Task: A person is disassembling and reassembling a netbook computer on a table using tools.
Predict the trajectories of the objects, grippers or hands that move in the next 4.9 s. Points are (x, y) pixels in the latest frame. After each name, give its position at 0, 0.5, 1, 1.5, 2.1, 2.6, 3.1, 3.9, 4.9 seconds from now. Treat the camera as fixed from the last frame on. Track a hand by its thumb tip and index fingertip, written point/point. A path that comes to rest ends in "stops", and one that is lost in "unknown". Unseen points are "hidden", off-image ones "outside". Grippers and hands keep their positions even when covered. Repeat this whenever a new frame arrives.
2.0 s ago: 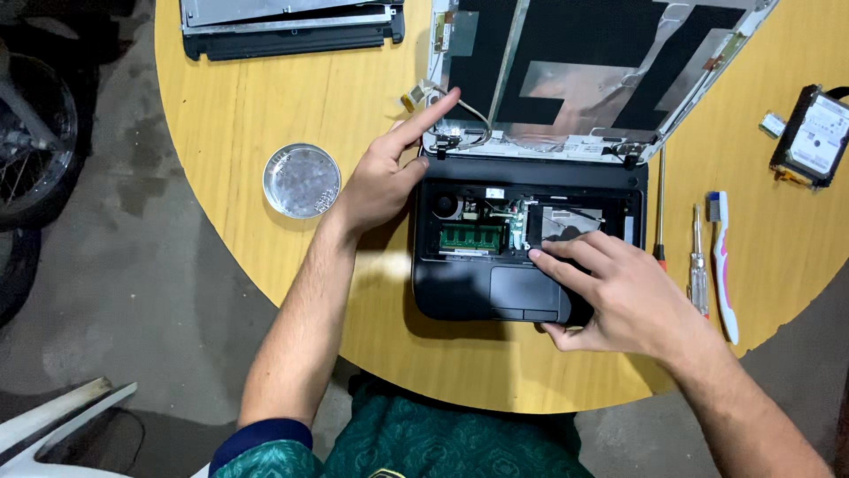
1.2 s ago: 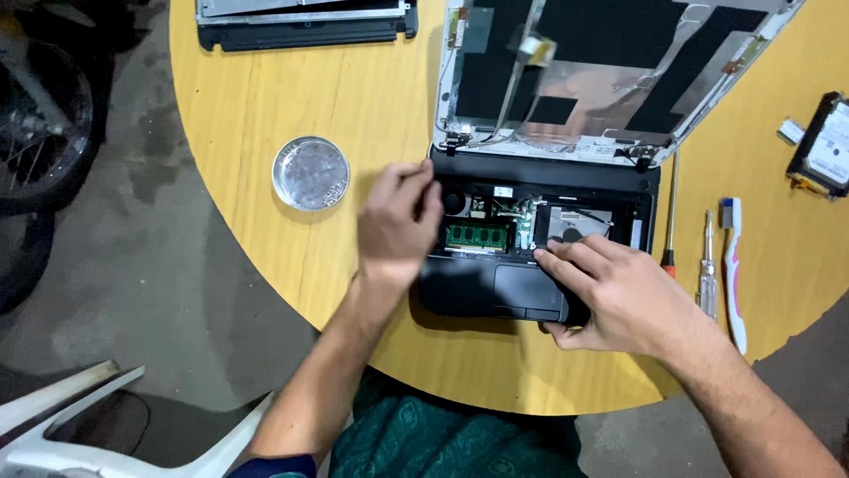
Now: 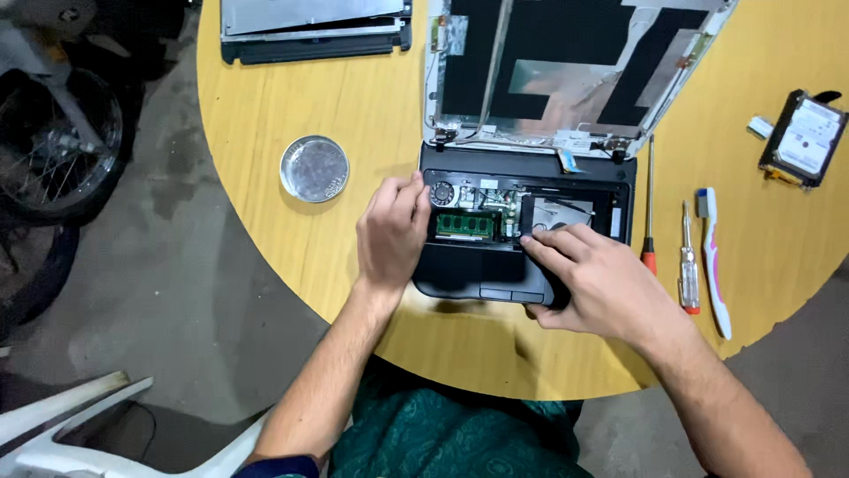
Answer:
left hand: (425, 188)/(422, 176) (427, 190)/(427, 186) (427, 190)/(428, 187) (426, 184)/(430, 180) (430, 178)/(436, 142) (439, 172)/(449, 141) (485, 180)/(504, 155) (491, 174)/(507, 154) (500, 192)/(510, 154)
right hand: (538, 308)/(531, 247) (573, 266)/(575, 222) (606, 192)/(624, 166) (607, 186)/(624, 163) (607, 189)/(623, 160) (593, 187)/(621, 155) (578, 186)/(581, 154) (545, 307)/(553, 233) (544, 307)/(548, 242)

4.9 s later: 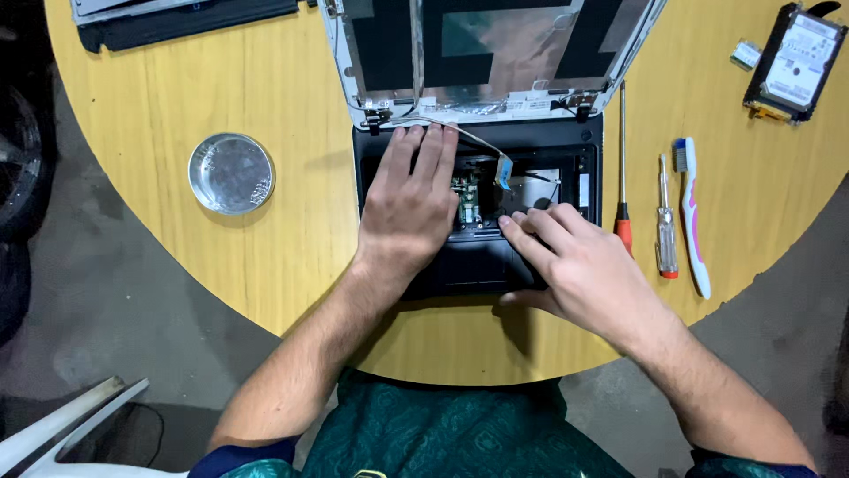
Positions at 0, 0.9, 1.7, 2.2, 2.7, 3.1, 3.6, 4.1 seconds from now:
open black and white netbook: (479, 166) (480, 169) (479, 166) (481, 168) (477, 165) (479, 163) (471, 176) (468, 185)
left hand: (448, 177)/(453, 132) (448, 178)/(454, 132) (409, 206)/(410, 156) (394, 223)/(357, 170) (378, 197)/(351, 149) (362, 191)/(341, 139) (337, 183)/(359, 166) (335, 176)/(358, 169)
right hand: (511, 298)/(507, 229) (493, 295)/(501, 224) (495, 285)/(503, 221) (511, 251)/(545, 188) (570, 204)/(596, 147) (620, 150)/(642, 110) (595, 143)/(569, 139) (608, 142)/(567, 165)

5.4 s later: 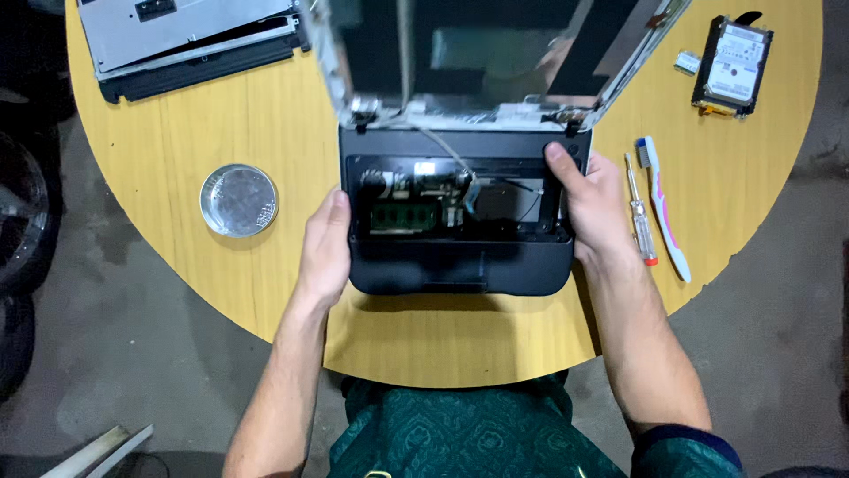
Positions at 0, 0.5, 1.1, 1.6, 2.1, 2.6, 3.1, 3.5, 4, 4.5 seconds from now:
open black and white netbook: (464, 167) (463, 164) (456, 160) (455, 157) (451, 155) (452, 158) (457, 167) (460, 177) (449, 169) (444, 160)
left hand: (342, 193)/(368, 184) (334, 204)/(359, 202) (329, 194)/(356, 209) (331, 186)/(359, 199) (326, 184)/(353, 196) (336, 195)/(358, 197) (331, 188)/(351, 195) (397, 293)/(377, 232) (412, 265)/(407, 248) (417, 261)/(412, 241)
right hand: (543, 140)/(541, 152) (579, 159)/(553, 166) (580, 178)/(555, 202) (570, 206)/(544, 220) (546, 253)/(531, 250) (557, 256)/(547, 251) (540, 289)/(527, 278) (546, 274)/(549, 258) (528, 264)/(527, 254) (515, 254)/(515, 238)

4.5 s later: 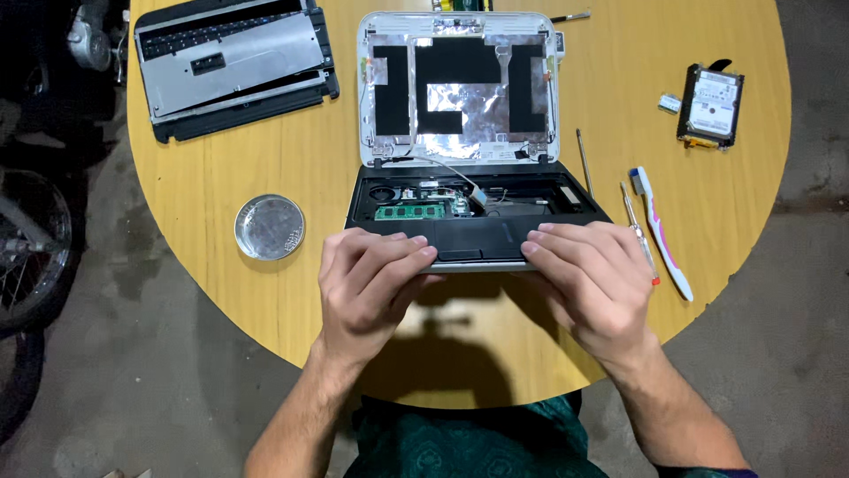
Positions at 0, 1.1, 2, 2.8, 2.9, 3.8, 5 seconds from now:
open black and white netbook: (460, 179) (485, 176) (489, 173) (540, 219) (534, 221) (503, 222) (478, 227)
left hand: (437, 269)/(433, 250) (542, 252)/(543, 244) (507, 261)/(494, 248) (516, 336)/(504, 314) (504, 341)/(485, 319) (447, 331)/(422, 318) (441, 342)/(415, 325)
right hand: (524, 261)/(523, 246) (553, 259)/(577, 245) (571, 233)/(592, 219) (534, 318)/(551, 285) (539, 301)/(546, 279) (487, 306)/(479, 293) (451, 306)/(440, 315)

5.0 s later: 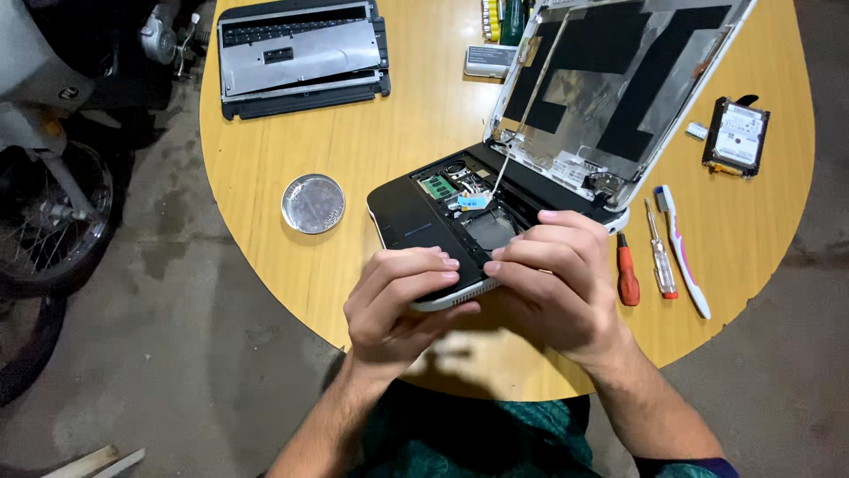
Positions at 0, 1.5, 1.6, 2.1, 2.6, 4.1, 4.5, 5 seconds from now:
open black and white netbook: (524, 193) (525, 186) (526, 184) (528, 180) (533, 176) (531, 163) (534, 164) (553, 164)
left hand: (477, 298)/(458, 276) (482, 268)/(475, 254) (483, 268)/(475, 253) (510, 271)/(504, 258) (473, 260)/(466, 255) (497, 269)/(486, 254) (505, 274)/(492, 256) (481, 241)/(479, 228)
right hand: (493, 260)/(481, 269) (567, 244)/(584, 218) (560, 242)/(584, 218) (502, 271)/(531, 249) (530, 242)/(524, 241) (514, 250)/(514, 254) (523, 264)/(527, 255) (561, 254)/(591, 242)

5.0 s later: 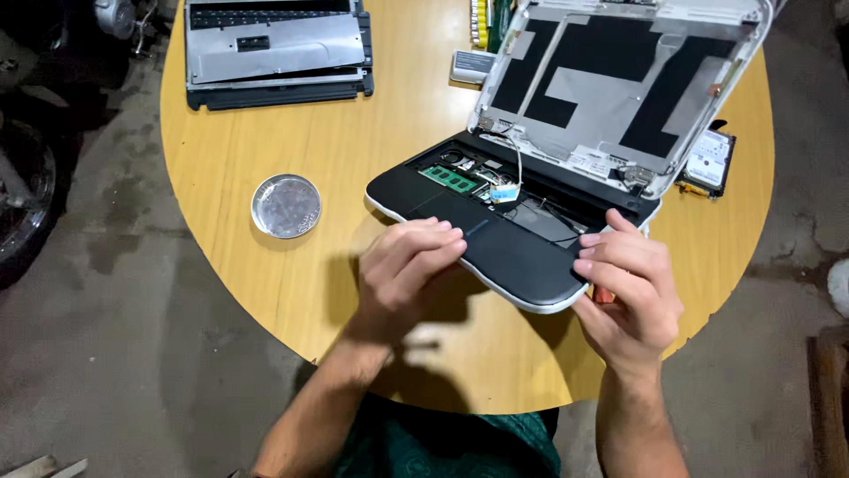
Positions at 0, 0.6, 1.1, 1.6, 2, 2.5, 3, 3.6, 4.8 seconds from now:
open black and white netbook: (544, 183) (481, 213) (476, 209) (489, 200) (491, 196) (491, 190) (491, 185) (494, 183) (481, 200)
left hand: (467, 258)/(467, 245) (472, 289)/(466, 277) (412, 277)/(404, 257) (468, 269)/(470, 260) (474, 272)/(483, 266) (497, 280)/(500, 260) (497, 274)/(493, 267) (470, 257)/(461, 257) (458, 291)/(448, 264)
right hand: (547, 274)/(579, 265) (584, 269)/(596, 259) (584, 268)/(605, 259) (549, 273)/(561, 276) (552, 271)/(558, 272) (542, 264)/(545, 264) (554, 265)/(539, 269) (553, 261)/(552, 267) (592, 271)/(630, 271)

